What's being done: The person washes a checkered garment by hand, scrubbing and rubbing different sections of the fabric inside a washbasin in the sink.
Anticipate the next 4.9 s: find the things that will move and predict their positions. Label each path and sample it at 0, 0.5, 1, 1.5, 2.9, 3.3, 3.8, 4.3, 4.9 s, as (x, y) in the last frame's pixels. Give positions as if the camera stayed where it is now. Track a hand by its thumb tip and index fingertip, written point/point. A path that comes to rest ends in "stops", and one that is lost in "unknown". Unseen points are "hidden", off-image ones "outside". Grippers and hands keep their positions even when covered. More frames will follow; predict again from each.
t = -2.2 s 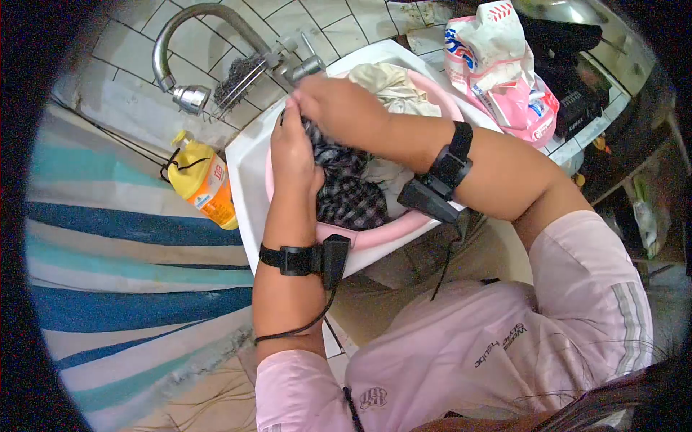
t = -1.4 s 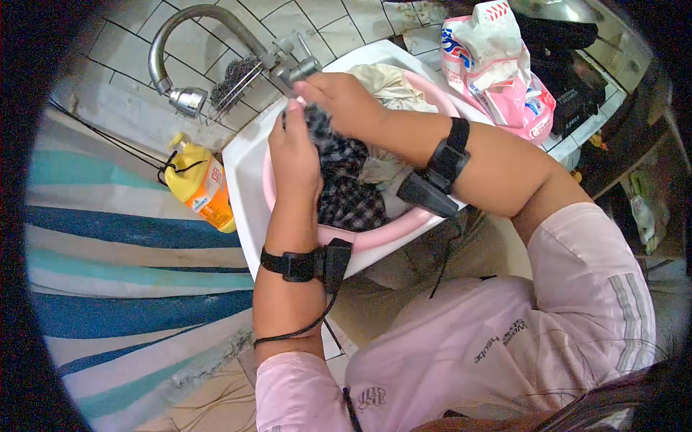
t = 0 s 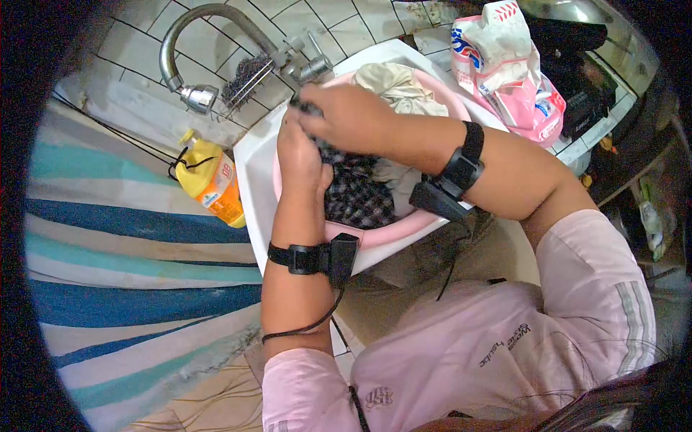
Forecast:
black and grey checkered garment: (355, 186) (353, 180) (352, 190) (350, 189) (347, 154) (346, 157) (340, 159) (340, 162) (345, 187)
left hand: (291, 105)/(309, 96) (295, 103)/(315, 100) (293, 105)/(318, 98) (284, 104)/(318, 96) (302, 107)/(318, 117) (303, 108)/(316, 121) (292, 112)/(301, 113) (283, 113)/(290, 114) (295, 111)/(311, 103)
right hand: (291, 114)/(315, 109) (299, 107)/(314, 101) (290, 127)/(307, 117) (287, 132)/(294, 114) outside outside (249, 116)/(242, 110) (296, 111)/(301, 106) (288, 118)/(300, 115)

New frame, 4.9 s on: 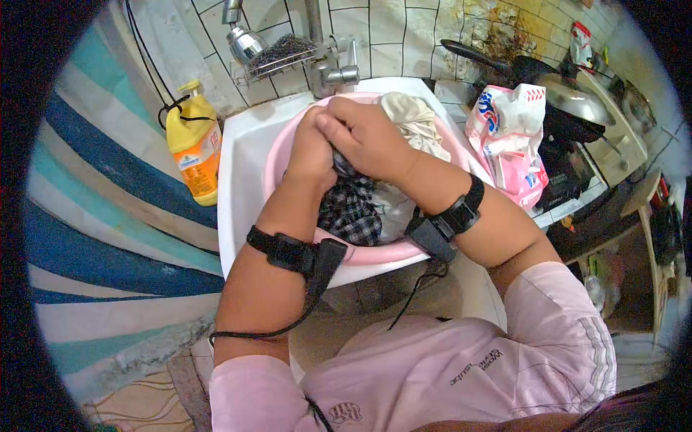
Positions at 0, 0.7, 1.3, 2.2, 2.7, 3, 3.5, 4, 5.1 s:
black and grey checkered garment: (349, 198) (353, 178) (343, 174) (340, 184) (340, 175) (340, 172) (348, 194) (343, 176) (350, 183)
left hand: (326, 106)/(344, 105) (346, 94)/(351, 112) (317, 114)/(299, 105) (325, 161)/(318, 145) (319, 111)/(309, 106) (316, 99)/(313, 107) (328, 100)/(339, 102) (308, 96)/(317, 111) (326, 103)/(343, 110)
right hand: (328, 109)/(336, 111) (347, 97)/(349, 99) (363, 129)/(346, 113) (365, 151)/(367, 153) (360, 127)/(344, 114) (341, 119)/(332, 98) (330, 107)/(334, 112) (330, 114)/(326, 102) (329, 102)/(332, 104)

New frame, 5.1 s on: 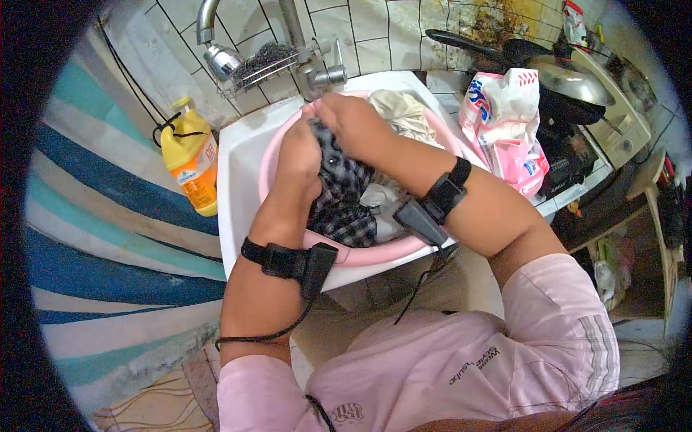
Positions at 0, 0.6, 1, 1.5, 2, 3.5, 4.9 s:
black and grey checkered garment: (342, 186) (343, 191) (344, 195) (342, 199) (341, 176) (342, 186) (326, 166)
left hand: (311, 108)/(329, 113) (311, 114)/(329, 117) (309, 110)/(327, 112) (306, 108)/(325, 107) (321, 109)/(315, 111) (313, 102)/(336, 106) (263, 101)/(265, 94)
right hand: (311, 108)/(316, 109) (319, 111)/(329, 117) (316, 110)/(326, 115) (308, 115)/(317, 118) (339, 86)/(334, 92) (320, 96)/(326, 103) (343, 127)/(319, 88)

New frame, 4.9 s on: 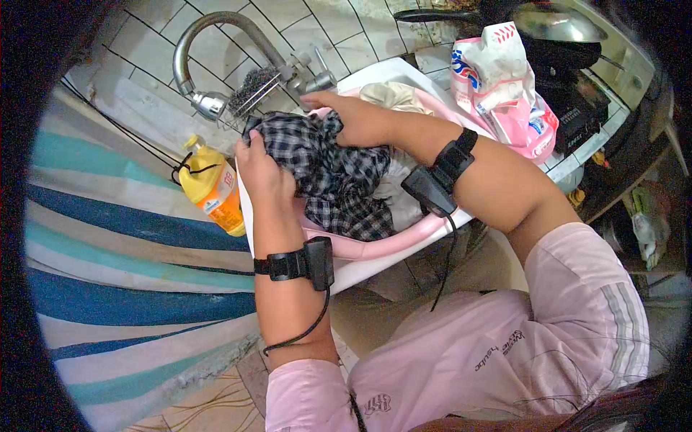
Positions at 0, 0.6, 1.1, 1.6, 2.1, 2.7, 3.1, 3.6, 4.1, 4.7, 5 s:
black and grey checkered garment: (330, 171) (340, 162) (339, 169) (344, 170) (332, 165) (333, 176) (344, 182) (346, 207) (348, 194) (346, 195) (346, 189)
left hand: (255, 127)/(257, 120) (305, 127)/(303, 119) (282, 130)/(282, 115) (358, 146)/(313, 111) (314, 135)/(280, 113) (301, 128)/(306, 135) (356, 150)/(342, 126) (338, 136)/(323, 117) (343, 152)/(340, 136) (337, 145)/(330, 131) (340, 146)/(337, 132)
right hand: (337, 130)/(304, 100) (340, 108)/(329, 91) (334, 125)/(306, 80) (319, 98)/(316, 85) (327, 113)/(340, 96) (321, 124)/(326, 114) (308, 107)/(311, 102) (301, 146)/(306, 136) (307, 122)/(317, 117) (318, 130)/(327, 127) (317, 112)/(328, 115)

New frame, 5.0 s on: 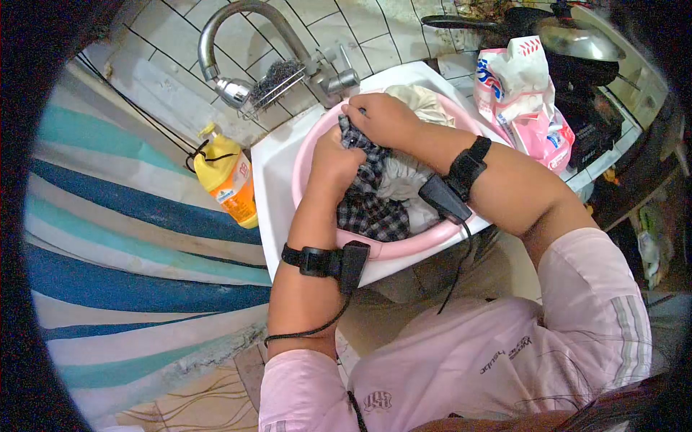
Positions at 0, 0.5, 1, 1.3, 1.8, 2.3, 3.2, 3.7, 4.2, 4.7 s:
black and grey checkered garment: (365, 188) (357, 175) (353, 177) (357, 169) (361, 177) (359, 177) (362, 190) (355, 190) (363, 200) (360, 188)
left hand: (363, 145)/(360, 130) (345, 145)/(342, 122) (319, 136)/(306, 108) (369, 149)/(352, 113) (367, 145)/(346, 117) (378, 151)/(364, 121) (368, 154)/(355, 126) (329, 156)/(344, 140) (363, 185)/(366, 180) (354, 166)/(349, 163)
right hand: (343, 109)/(353, 113) (354, 95)/(361, 91) (346, 135)/(343, 127) (364, 79)/(352, 85) (334, 115)/(337, 103) (351, 84)/(355, 95) (346, 113)/(352, 107) (360, 137)/(353, 135) (372, 167)/(378, 166) (372, 151)/(359, 150)

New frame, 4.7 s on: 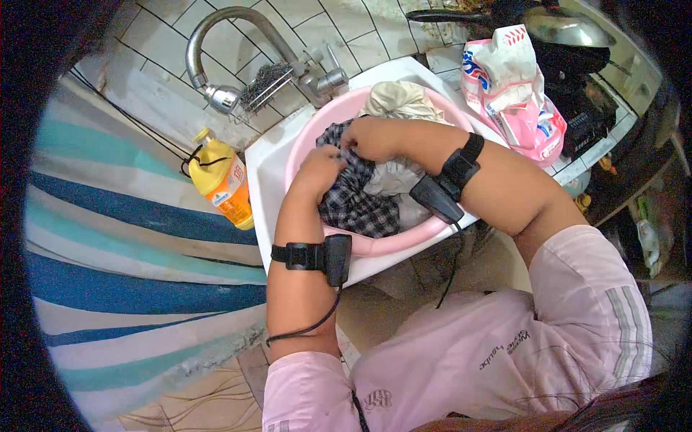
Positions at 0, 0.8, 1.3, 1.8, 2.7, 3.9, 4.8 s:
black and grey checkered garment: (351, 186) (353, 178) (355, 197) (358, 202) (351, 181) (359, 205) (346, 179)
left hand: (345, 164)/(340, 162) (358, 148)/(339, 118) (357, 153)/(352, 145) (356, 149)/(348, 131) (335, 137)/(325, 118) (345, 140)/(335, 121) (298, 117)/(328, 109)
right hand: (362, 148)/(349, 148) (347, 113)/(323, 96) (334, 149)/(322, 130) (324, 157)/(320, 136) (327, 107)/(328, 105) (312, 138)/(320, 129) (315, 127)/(323, 99)

